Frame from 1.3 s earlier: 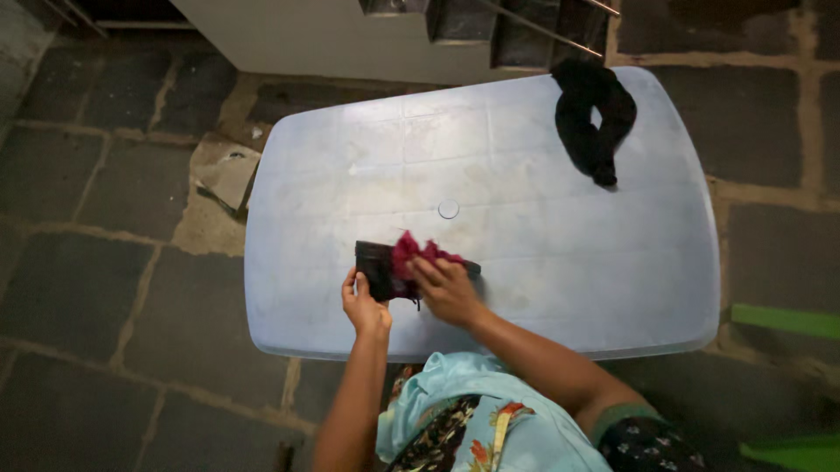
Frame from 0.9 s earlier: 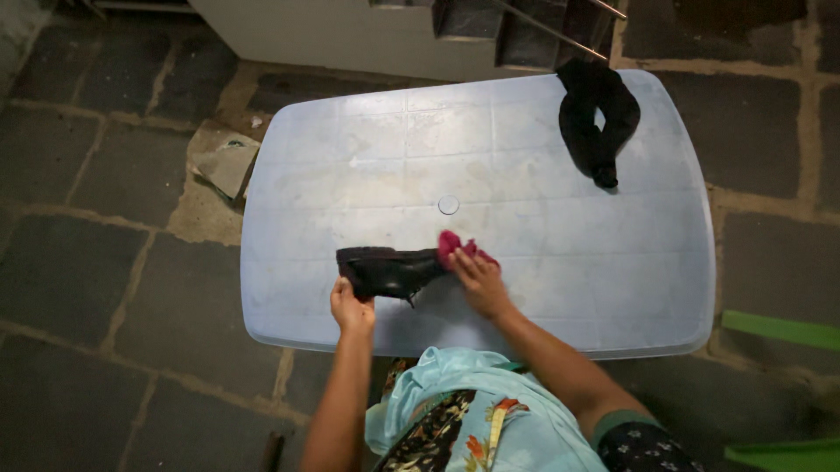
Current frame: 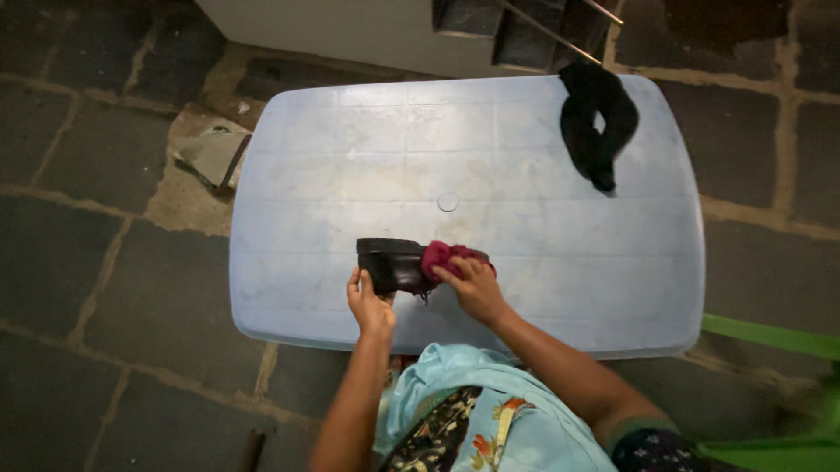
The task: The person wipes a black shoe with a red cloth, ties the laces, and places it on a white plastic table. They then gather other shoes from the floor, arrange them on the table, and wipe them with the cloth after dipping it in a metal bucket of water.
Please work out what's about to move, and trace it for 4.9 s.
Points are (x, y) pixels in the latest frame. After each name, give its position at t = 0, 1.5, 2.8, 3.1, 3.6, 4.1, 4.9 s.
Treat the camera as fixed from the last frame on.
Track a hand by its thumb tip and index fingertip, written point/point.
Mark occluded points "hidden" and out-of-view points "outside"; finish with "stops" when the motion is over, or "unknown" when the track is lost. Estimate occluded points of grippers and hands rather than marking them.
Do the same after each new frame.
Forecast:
black leather lace-up shoe: (407, 266) (449, 251) (518, 248) (517, 235) (492, 215) (459, 223) (410, 259)
red cloth: (448, 258) (501, 258) (557, 213) (552, 233) (544, 211) (492, 224) (465, 262)
left hand: (362, 272)/(358, 267) (414, 247)/(403, 237) (521, 239)/(513, 216) (516, 230)/(514, 207) (479, 205)/(472, 184) (453, 219)/(443, 201) (373, 254)/(363, 247)
right hand: (455, 281)/(435, 267) (509, 272)/(500, 256) (548, 240)/(548, 213) (548, 265)/(546, 244) (544, 240)/(550, 214) (488, 252)/(490, 226) (471, 286)/(459, 266)

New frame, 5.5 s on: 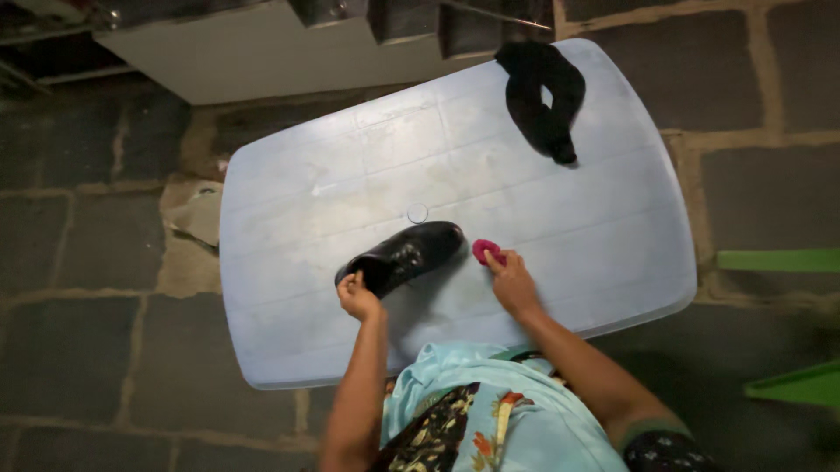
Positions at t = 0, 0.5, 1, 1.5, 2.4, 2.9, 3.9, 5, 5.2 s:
black leather lace-up shoe: (403, 257) (399, 272) (404, 270) (402, 278) (418, 283) (418, 292) (423, 270) (439, 263) (442, 260)
red cloth: (487, 252) (452, 228) (425, 285) (417, 275) (443, 240) (425, 255) (462, 261) (521, 256) (521, 256)
left hand: (346, 276)/(348, 268) (406, 298)/(383, 293) (409, 301)/(388, 280) (410, 301)/(394, 283) (416, 304)/(386, 292) (398, 301)/(405, 290) (388, 295)/(385, 285) (410, 243)/(414, 245) (410, 238)/(414, 241)
right hand: (496, 274)/(485, 253) (466, 249)/(452, 231) (446, 288)/(427, 284) (443, 295)/(420, 286) (463, 256)/(448, 239) (442, 272)/(430, 259) (474, 257)/(457, 247) (449, 289)/(463, 288) (459, 291)/(462, 294)

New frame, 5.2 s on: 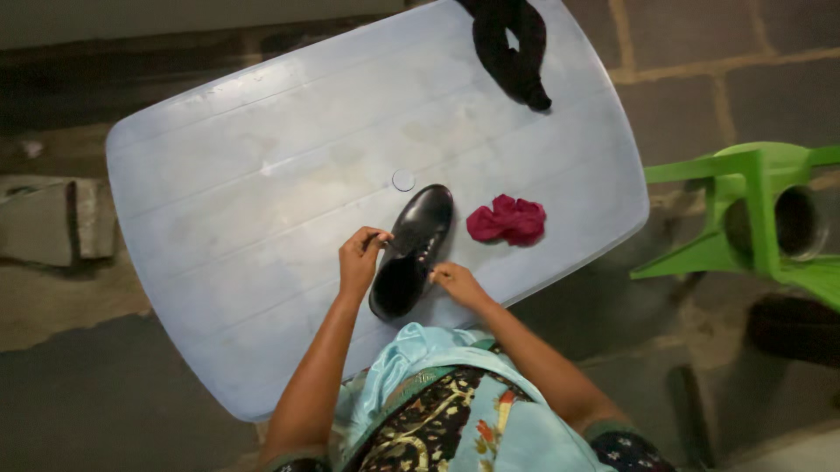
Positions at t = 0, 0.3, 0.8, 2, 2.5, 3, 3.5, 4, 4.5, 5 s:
black leather lace-up shoe: (413, 249) (423, 247) (441, 259) (435, 232) (432, 230) (430, 230) (434, 234) (440, 241) stops
left hand: (383, 234)/(387, 236) (388, 244)/(392, 248) (418, 266)/(421, 267) (444, 244)/(445, 240) (439, 257)/(433, 245) (433, 249)/(429, 249) (436, 255)/(434, 255) (420, 263)/(418, 264) (431, 264)/(427, 262) (426, 269)/(425, 263)
right hand: (433, 276)/(434, 278) (489, 261)/(490, 265) (491, 250)/(482, 253) (442, 262)/(441, 257) (440, 248)/(436, 248) (443, 256)/(436, 248) (441, 260)/(444, 252) (484, 239)/(479, 236) (456, 264)/(459, 255) (465, 262)/(462, 254)

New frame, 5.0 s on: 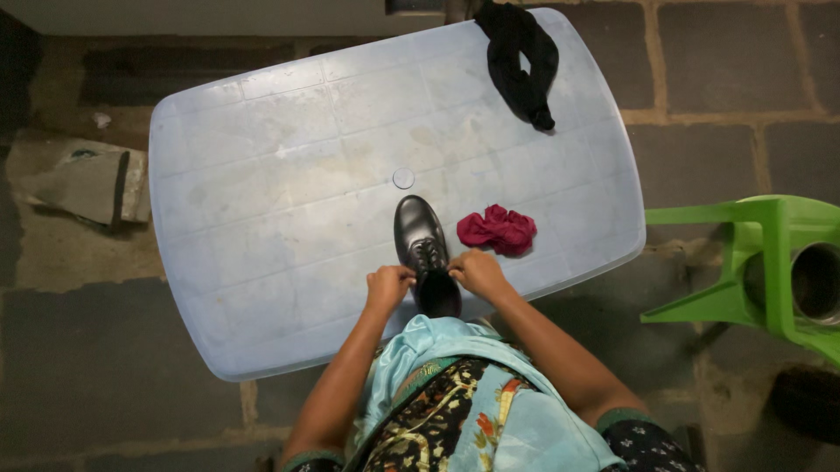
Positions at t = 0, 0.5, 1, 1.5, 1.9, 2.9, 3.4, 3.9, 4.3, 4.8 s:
black leather lace-up shoe: (427, 254) (420, 252) (421, 247) stops
left hand: (414, 280)/(413, 273) (419, 270)/(422, 266) (424, 272)/(422, 268) (420, 270)/(421, 260) (419, 268)/(421, 263) (420, 256)/(417, 256) stops
right hand: (451, 275)/(449, 268) (434, 264)/(432, 263) (431, 265)/(431, 259) (428, 268)/(427, 262) (428, 269)/(424, 263) (427, 262)/(427, 253) (430, 260)/(430, 257) (427, 263)/(429, 259) (427, 266)/(432, 257) (426, 268)/(425, 261)

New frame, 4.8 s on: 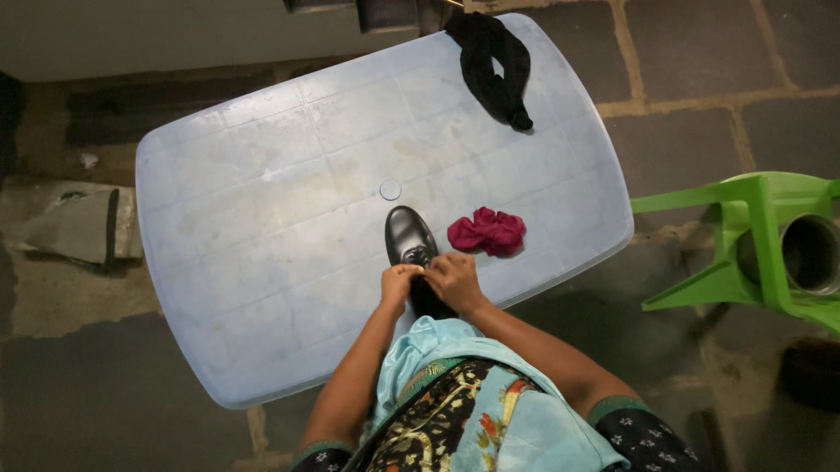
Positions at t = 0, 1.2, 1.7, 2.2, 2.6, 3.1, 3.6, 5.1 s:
black leather lace-up shoe: (415, 254) (414, 256) (418, 261) (424, 283) (396, 318) (300, 357) (201, 299) (309, 84)
red cloth: (487, 232) (487, 232) (487, 232) (487, 232) (487, 232) (487, 232) (487, 232) (747, 246)
left hand: (418, 270)/(421, 269) (418, 270)/(418, 267) (415, 270)/(414, 266) (427, 321)/(406, 296) (392, 344)/(380, 323) (287, 385)/(272, 367) (188, 328)/(178, 314) (505, 223)/(514, 205)
right hand: (427, 278)/(426, 271) (437, 294)/(434, 286) (445, 297)/(438, 290) (450, 320)/(450, 290) (435, 338)/(422, 306) (391, 350)/(379, 323) (352, 343)/(345, 320) (692, 272)/(702, 269)

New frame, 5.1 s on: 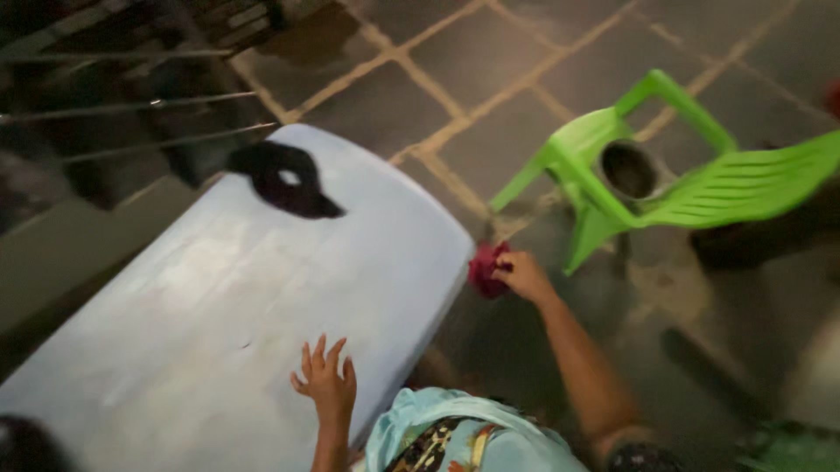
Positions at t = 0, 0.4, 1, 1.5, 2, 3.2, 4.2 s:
red cloth: (488, 269) (559, 258) (600, 233) (559, 208) (478, 171) (73, 154) outside
left hand: (348, 356)/(341, 339) (384, 299)/(382, 280) (355, 296)/(348, 280) (361, 334)/(350, 321) (283, 395)/(268, 384) (99, 468)/outside outside
right hand: (495, 273)/(499, 265) (553, 283)/(559, 285) (581, 267)/(577, 266) (542, 243)/(535, 238) (488, 197)/(484, 195) (172, 149)/(165, 148) outside

